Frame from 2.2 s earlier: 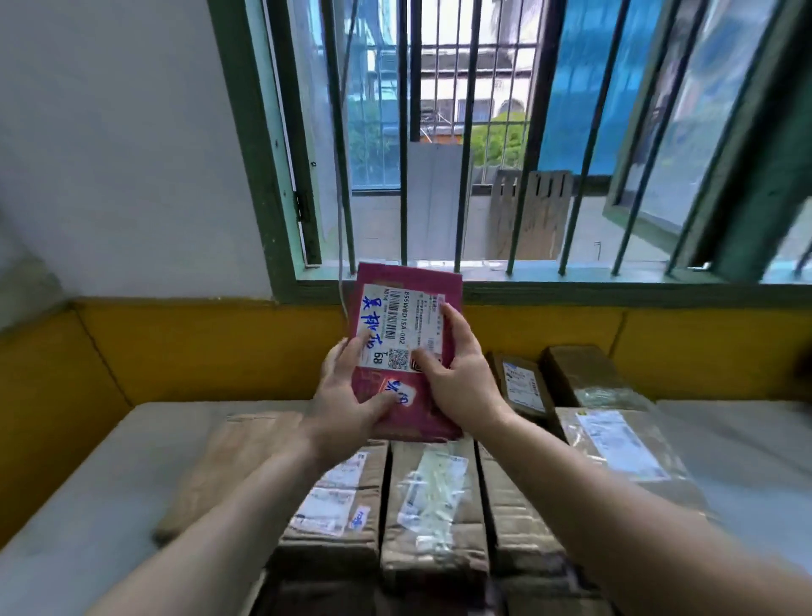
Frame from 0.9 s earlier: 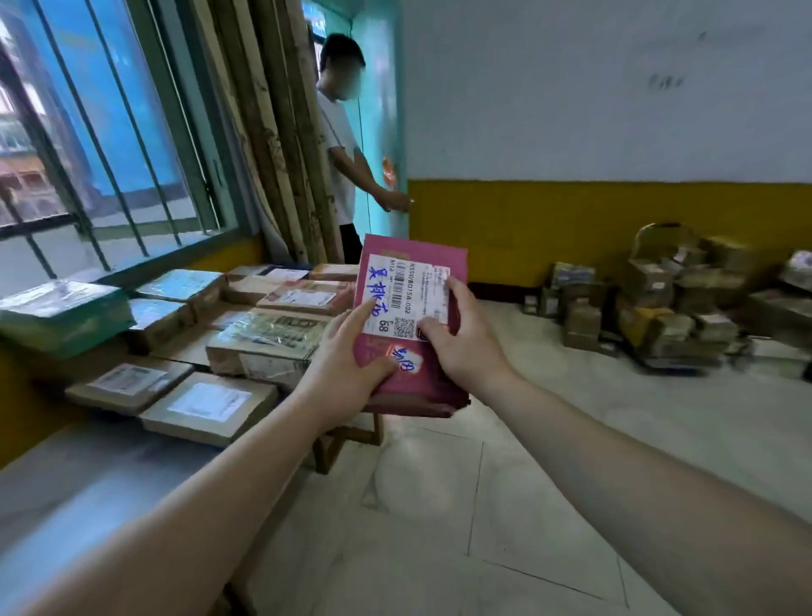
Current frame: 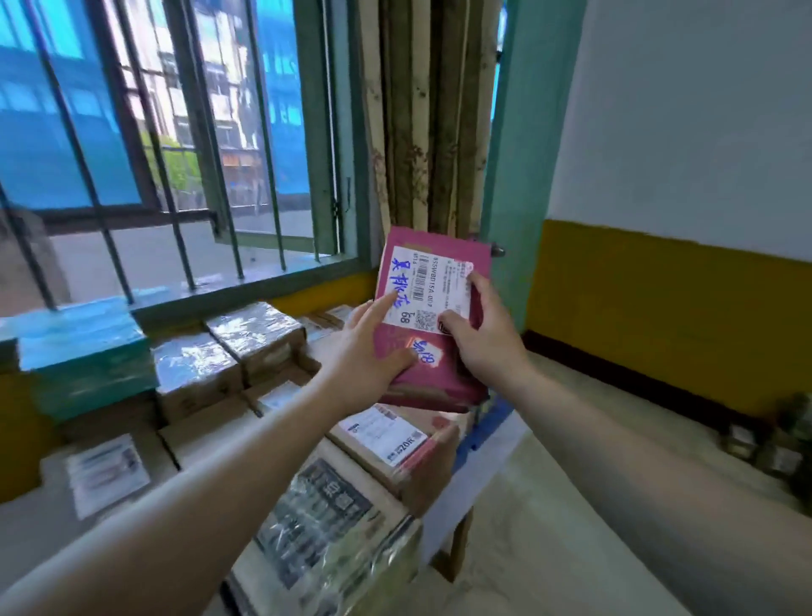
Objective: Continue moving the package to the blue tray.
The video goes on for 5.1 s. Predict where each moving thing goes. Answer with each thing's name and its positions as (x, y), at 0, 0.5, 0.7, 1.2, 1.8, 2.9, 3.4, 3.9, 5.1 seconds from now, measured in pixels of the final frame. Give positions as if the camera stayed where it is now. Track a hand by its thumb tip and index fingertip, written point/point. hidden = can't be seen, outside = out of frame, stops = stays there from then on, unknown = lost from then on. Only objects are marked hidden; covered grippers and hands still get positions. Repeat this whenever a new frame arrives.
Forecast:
pink box with shipping label: (429, 318) (271, 304) (232, 316) (185, 336) (174, 333) stops
left hand: (414, 345)/(392, 285) (260, 318)/(233, 292) (237, 336)/(194, 306) (179, 355)/(150, 337) (159, 348)/(119, 328) unknown
right hand: (441, 307)/(465, 267) (279, 289)/(292, 259) (239, 301)/(248, 277) (186, 327)/(193, 308) (173, 315)/(176, 293) unknown

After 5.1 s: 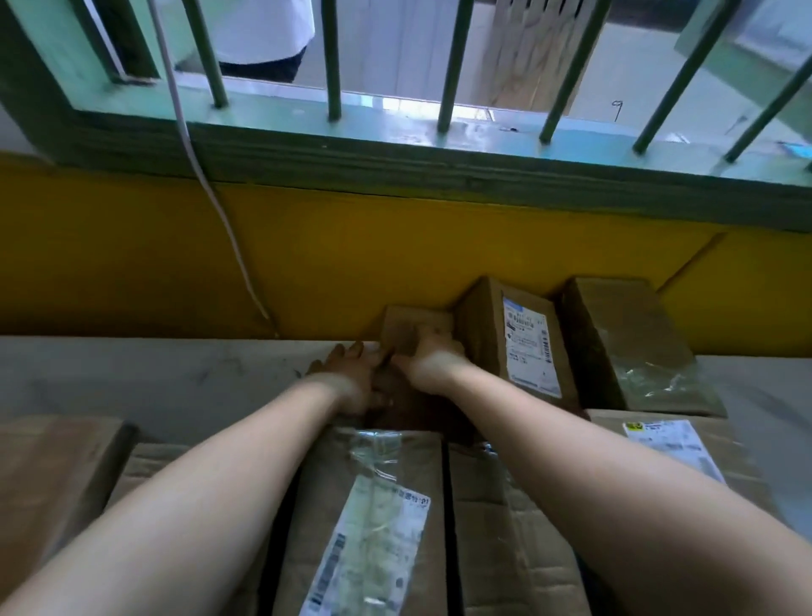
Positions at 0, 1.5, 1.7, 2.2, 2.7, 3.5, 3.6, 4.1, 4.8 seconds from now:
flat plain cardboard box: (409, 359) (728, 513) outside hidden hidden hidden hidden outside outside
left hand: (392, 400)/(389, 339) (670, 543)/(589, 335) unknown
right hand: (390, 354)/(418, 328) (714, 414)/(759, 313) outside unknown

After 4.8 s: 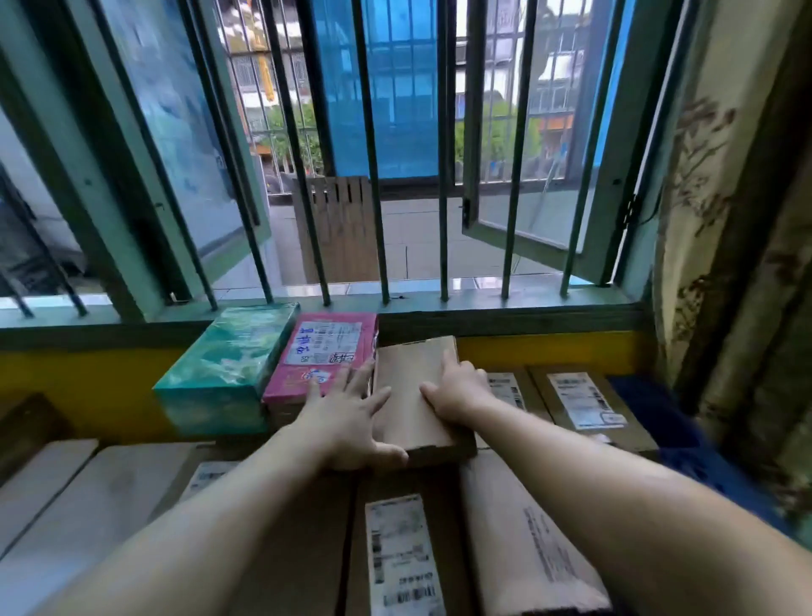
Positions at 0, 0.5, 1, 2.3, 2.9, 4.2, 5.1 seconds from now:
flat plain cardboard box: (417, 398) (411, 376) (418, 375) stops
left hand: (406, 451)/(392, 378) (391, 407)/(381, 348) (240, 447)/(222, 386) outside outside outside outside
right hand: (420, 379)/(449, 342) (414, 348)/(436, 331) (292, 380)/(323, 342) outside outside outside outside

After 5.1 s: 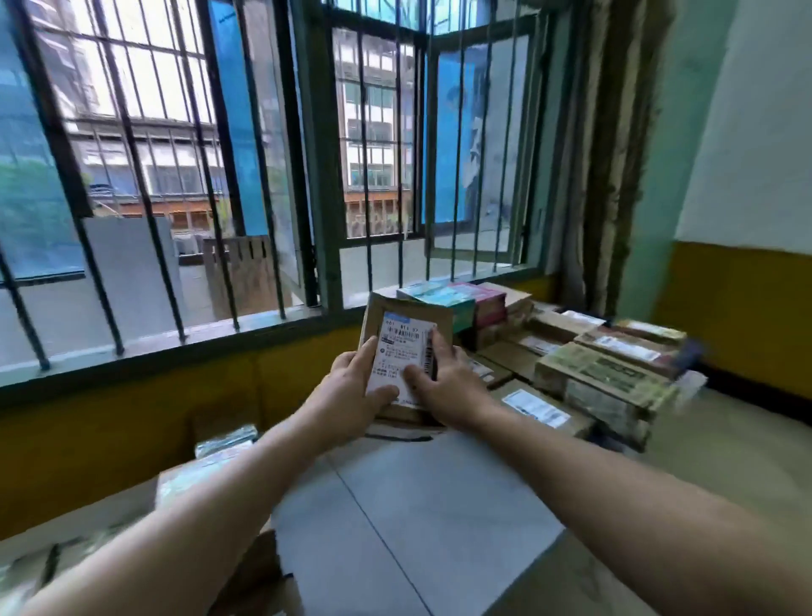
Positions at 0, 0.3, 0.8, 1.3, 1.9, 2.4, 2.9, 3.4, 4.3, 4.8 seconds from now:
small cardboard box with white and blue label: (403, 362) (693, 372) outside outside (652, 273) (580, 272) (546, 274) (537, 295) stops
left hand: (395, 381)/(381, 326) (699, 393)/(668, 333) outside outside (661, 277)/(642, 255) (589, 277)/(569, 261) (558, 277)/(546, 267) (549, 305)/(530, 293) (562, 297)/(537, 285) (588, 408)/(542, 399)
right hand: (405, 359)/(432, 322) (698, 370)/(726, 335) outside outside (657, 269)/(656, 255) (582, 271)/(578, 256) (547, 275)/(541, 266) (539, 295)/(531, 289) (550, 276)/(533, 271) (563, 378)/(518, 359)

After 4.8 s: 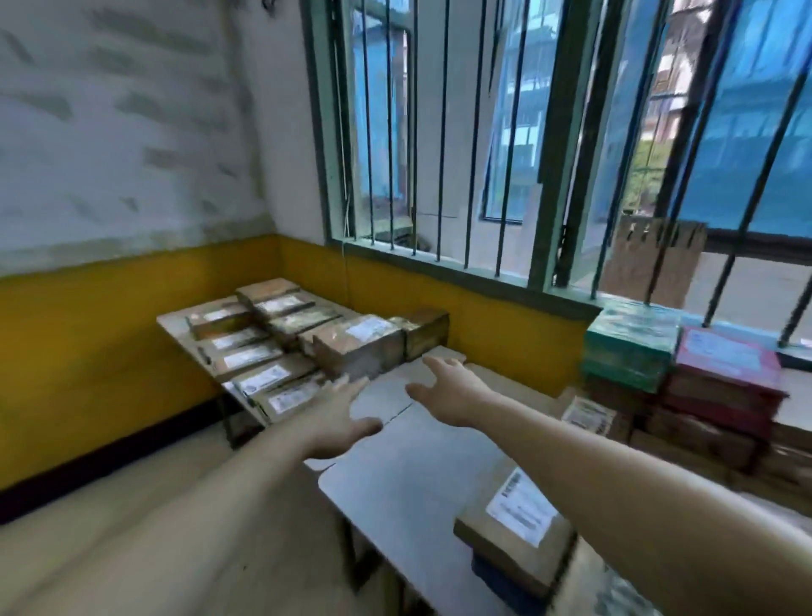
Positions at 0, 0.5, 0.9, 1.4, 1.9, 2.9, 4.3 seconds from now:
oblong brown box with clear tape: (421, 329) (421, 329) (421, 329) (421, 329) (420, 329) (396, 276) hidden
left hand: (384, 417)/(366, 369) (333, 359)/(324, 331) (330, 328)/(332, 308) (363, 313)/(370, 298) (402, 323)/(406, 312) (370, 278)/(383, 255) unknown
right hand: (402, 380)/(420, 349) (362, 335)/(378, 325) (366, 320)/(382, 328) (390, 303)/(413, 302) (420, 317)/(440, 317) (391, 263)/(420, 251) unknown

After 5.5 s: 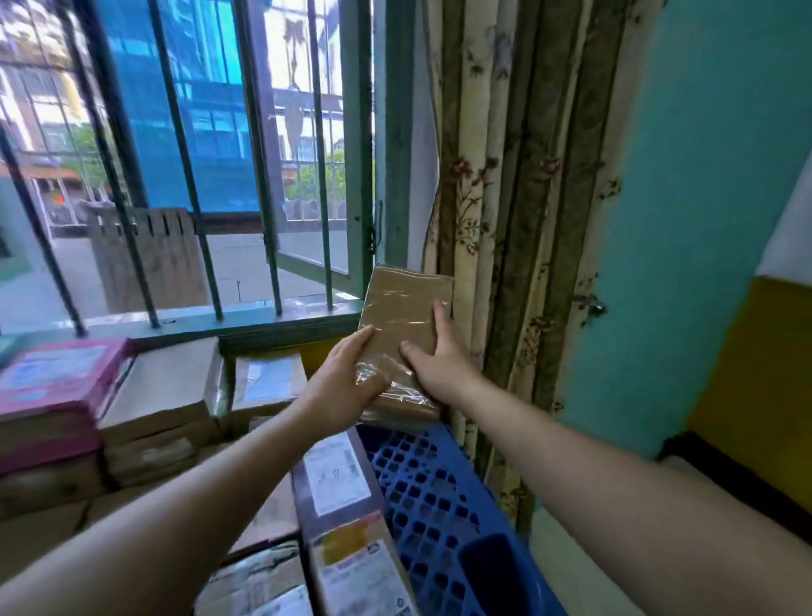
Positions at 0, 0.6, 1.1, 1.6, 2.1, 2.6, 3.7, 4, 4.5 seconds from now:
oblong brown box with clear tape: (402, 345) (347, 344) (345, 344) (353, 341) hidden hidden hidden hidden hidden
left hand: (389, 376)/(370, 321) (339, 375)/(323, 340) (332, 365)/(314, 348) (196, 404)/(164, 371) unknown
right hand: (399, 338)/(437, 295) (348, 346)/(360, 315) (338, 350)/(349, 330) (225, 349)/(234, 323) unknown

